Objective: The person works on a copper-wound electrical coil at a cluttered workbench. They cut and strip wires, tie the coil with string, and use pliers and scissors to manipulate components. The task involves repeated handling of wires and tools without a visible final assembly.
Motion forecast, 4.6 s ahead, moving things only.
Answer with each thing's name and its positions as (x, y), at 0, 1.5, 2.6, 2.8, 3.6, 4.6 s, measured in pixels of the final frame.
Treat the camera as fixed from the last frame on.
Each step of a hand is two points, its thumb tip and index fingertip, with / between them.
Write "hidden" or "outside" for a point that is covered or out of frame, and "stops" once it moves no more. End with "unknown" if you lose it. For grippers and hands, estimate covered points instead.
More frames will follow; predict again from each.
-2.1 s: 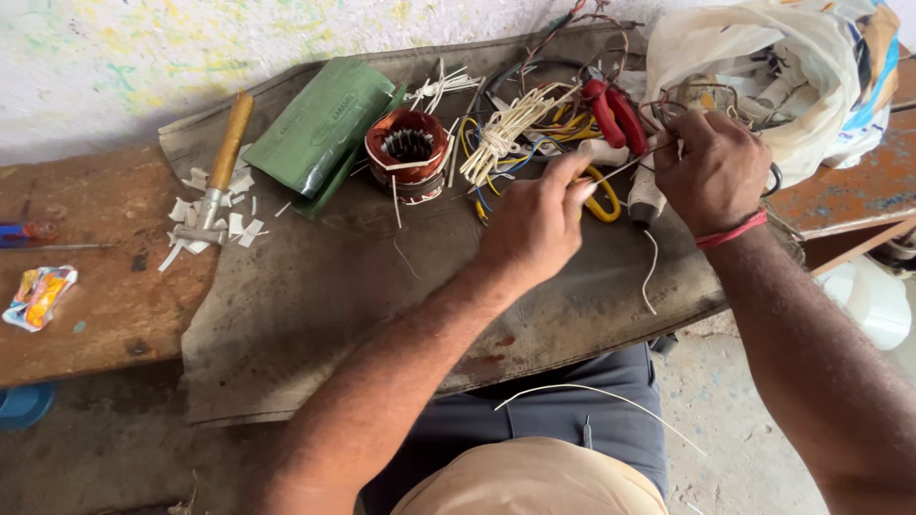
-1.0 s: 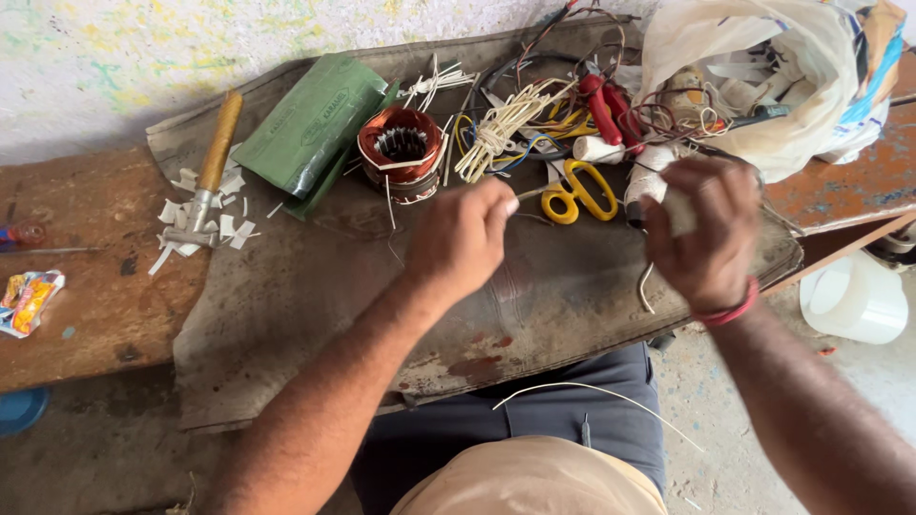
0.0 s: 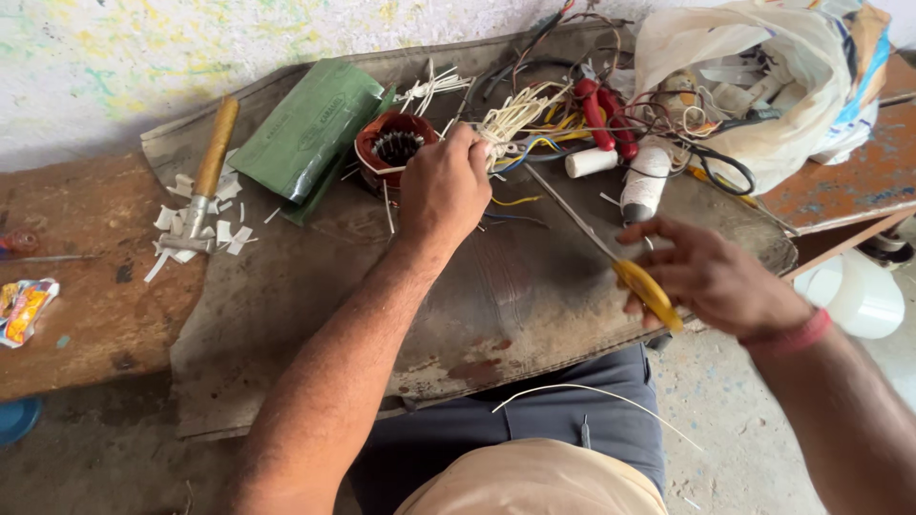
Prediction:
yellow-handled scissors: (613, 257) (626, 180) (622, 153) (618, 150) (571, 157) (550, 144)
thin black wire: (522, 143) (549, 119) (542, 153) (540, 160) (512, 173) (504, 168)
left hand: (489, 139)/(477, 148) (500, 117)/(487, 126) (501, 170)/(490, 174) (505, 181)/(494, 186) (476, 183)/(475, 182) (489, 135)/(498, 145)
right hand: (652, 278)/(623, 240) (634, 207)/(617, 183) (651, 178)/(611, 167) (665, 170)/(613, 162) (572, 204)/(566, 144) (537, 198)/(555, 130)

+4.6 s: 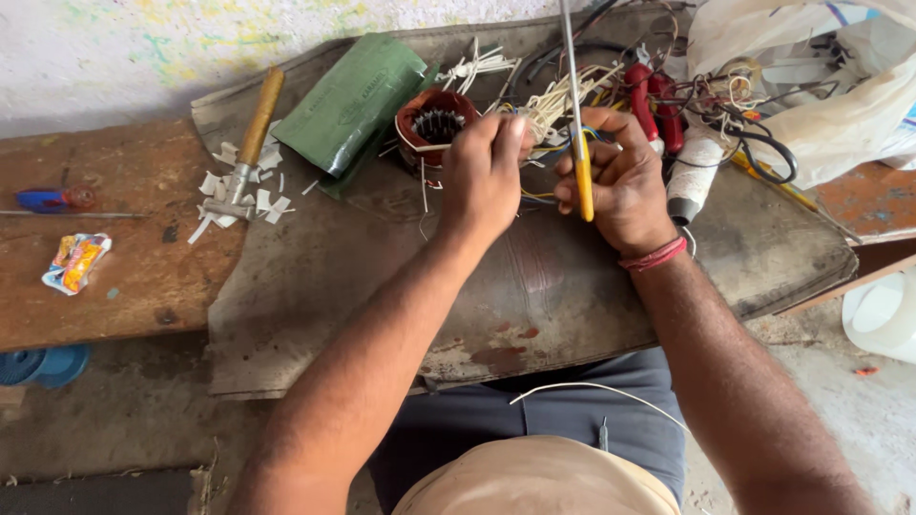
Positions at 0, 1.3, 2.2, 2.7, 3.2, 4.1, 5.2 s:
yellow-handled scissors: (578, 132) (527, 161) (521, 161) (525, 160) (538, 164) (572, 99) (577, 126)
thin black wire: (530, 154) (435, 214) (437, 228) hidden hidden (330, 144) (304, 188)
left hand: (517, 121)/(525, 131) (460, 82)/(462, 71) (471, 118)/(481, 115) (475, 126)/(490, 126) (490, 116)/(493, 120) (322, 142)/(307, 89) (401, 173)/(406, 167)
right hand: (562, 187)/(585, 118) (537, 239)/(535, 151) (517, 229)/(538, 162) (522, 223)/(544, 166) (518, 235)/(553, 167) (556, 149)/(602, 106) (479, 101)/(483, 93)

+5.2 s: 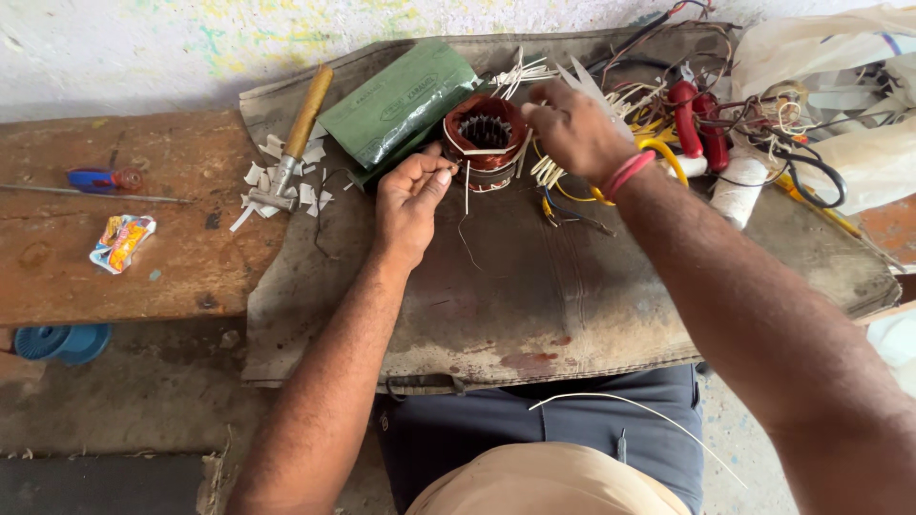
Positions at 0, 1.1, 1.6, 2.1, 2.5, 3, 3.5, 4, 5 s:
thin black wire: (351, 183) (384, 195) (381, 178) (384, 167) (382, 170) (372, 178) (412, 179) (410, 166) (402, 161)
copper-wound stator coil: (484, 139) (484, 139) (484, 139) (484, 139) (510, 132) (497, 137) (489, 134) stops
left hand: (446, 174)/(451, 168) (499, 215)/(523, 178) (501, 183)/(503, 170) (506, 176)/(513, 164) (501, 179)/(503, 146) (451, 168)/(457, 158) (512, 203)/(509, 197) (512, 203)/(514, 196) (509, 204)/(513, 190)
right hand: (533, 107)/(534, 99) (527, 228)/(526, 220) (514, 217)/(513, 207) (518, 209)/(519, 203) (535, 206)/(536, 207) (519, 173)/(527, 197) (529, 216)/(529, 211) (537, 222)/(541, 216) (519, 182)/(529, 182)

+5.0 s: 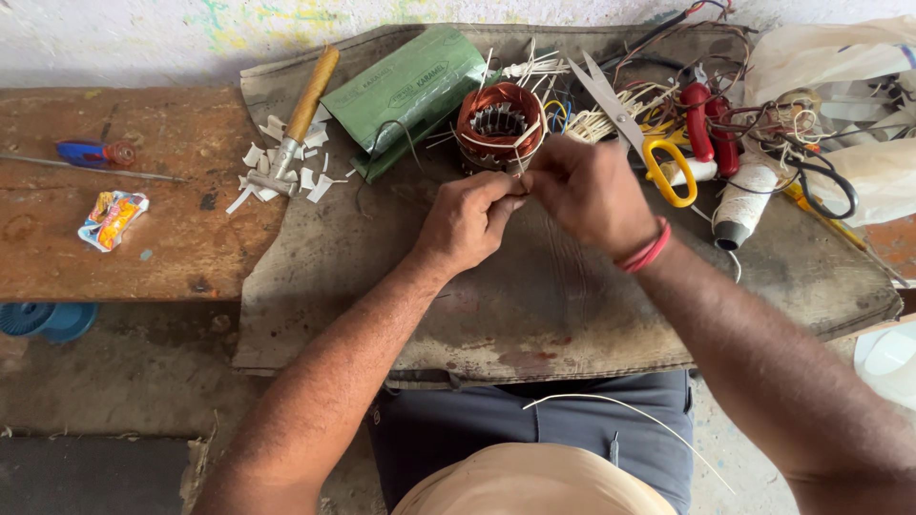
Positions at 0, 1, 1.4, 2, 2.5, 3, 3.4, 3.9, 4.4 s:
right hand: (530, 177)/(539, 177) (535, 216)/(536, 209) (534, 219)/(533, 214) (537, 191)/(541, 189) (537, 215)/(537, 209) (540, 219)/(544, 217) (535, 221)/(540, 218) (545, 201)/(549, 203) (544, 188)/(549, 189)

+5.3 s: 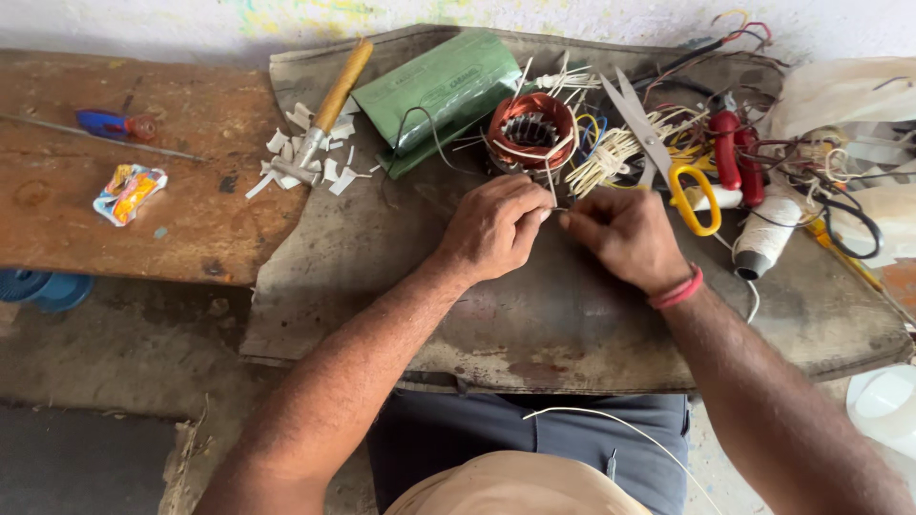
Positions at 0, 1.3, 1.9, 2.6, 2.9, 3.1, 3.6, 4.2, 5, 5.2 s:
right hand: (566, 216)/(574, 217) (563, 228)/(570, 226) (574, 203)/(578, 205) (574, 207)/(579, 210) (576, 220)/(579, 219) (570, 206)/(575, 213) (587, 193)/(591, 175) (576, 180)/(573, 207) (580, 201)/(585, 186) (559, 212)/(570, 205)

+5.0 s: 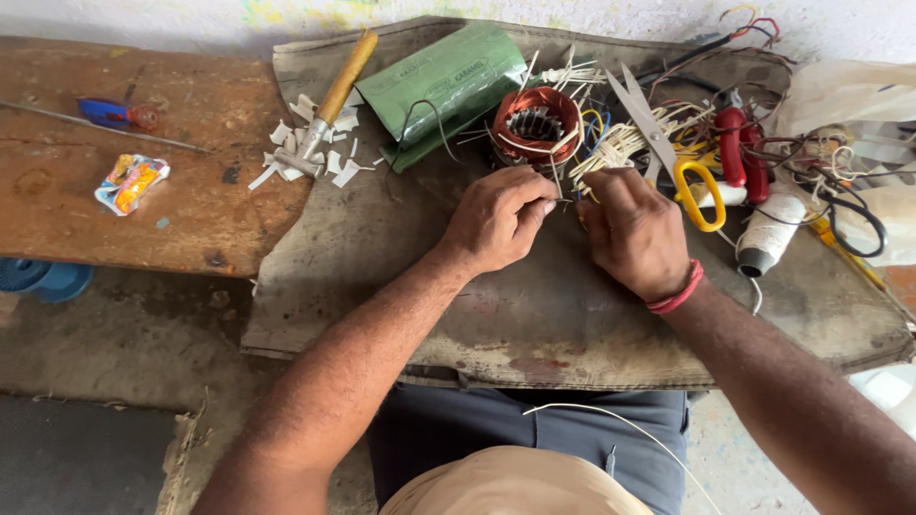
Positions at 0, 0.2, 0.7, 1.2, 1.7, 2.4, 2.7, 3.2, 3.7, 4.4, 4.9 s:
thin black wire: (441, 134) (443, 135) (442, 137) (441, 137) (444, 137) (442, 138) (445, 139) (441, 139) (456, 139) (461, 145) (488, 197)
left hand: (548, 199)/(549, 196) (546, 203)/(548, 199) (548, 205)/(550, 199) (549, 203)/(550, 198) (548, 204)/(550, 200) (547, 202)/(549, 196) (547, 204)/(552, 197) (546, 205)/(547, 200) (546, 202)/(543, 199) (553, 208)/(549, 204) (482, 109)/(446, 93)
right hand: (585, 197)/(590, 182) (564, 208)/(575, 201) (578, 217)/(585, 192) (582, 197)/(578, 204) (575, 192)/(577, 210) (577, 193)/(571, 210) (578, 217)/(576, 205) (580, 211)/(581, 189) (562, 198)/(574, 210) (561, 196)/(577, 213) (592, 187)/(601, 214)

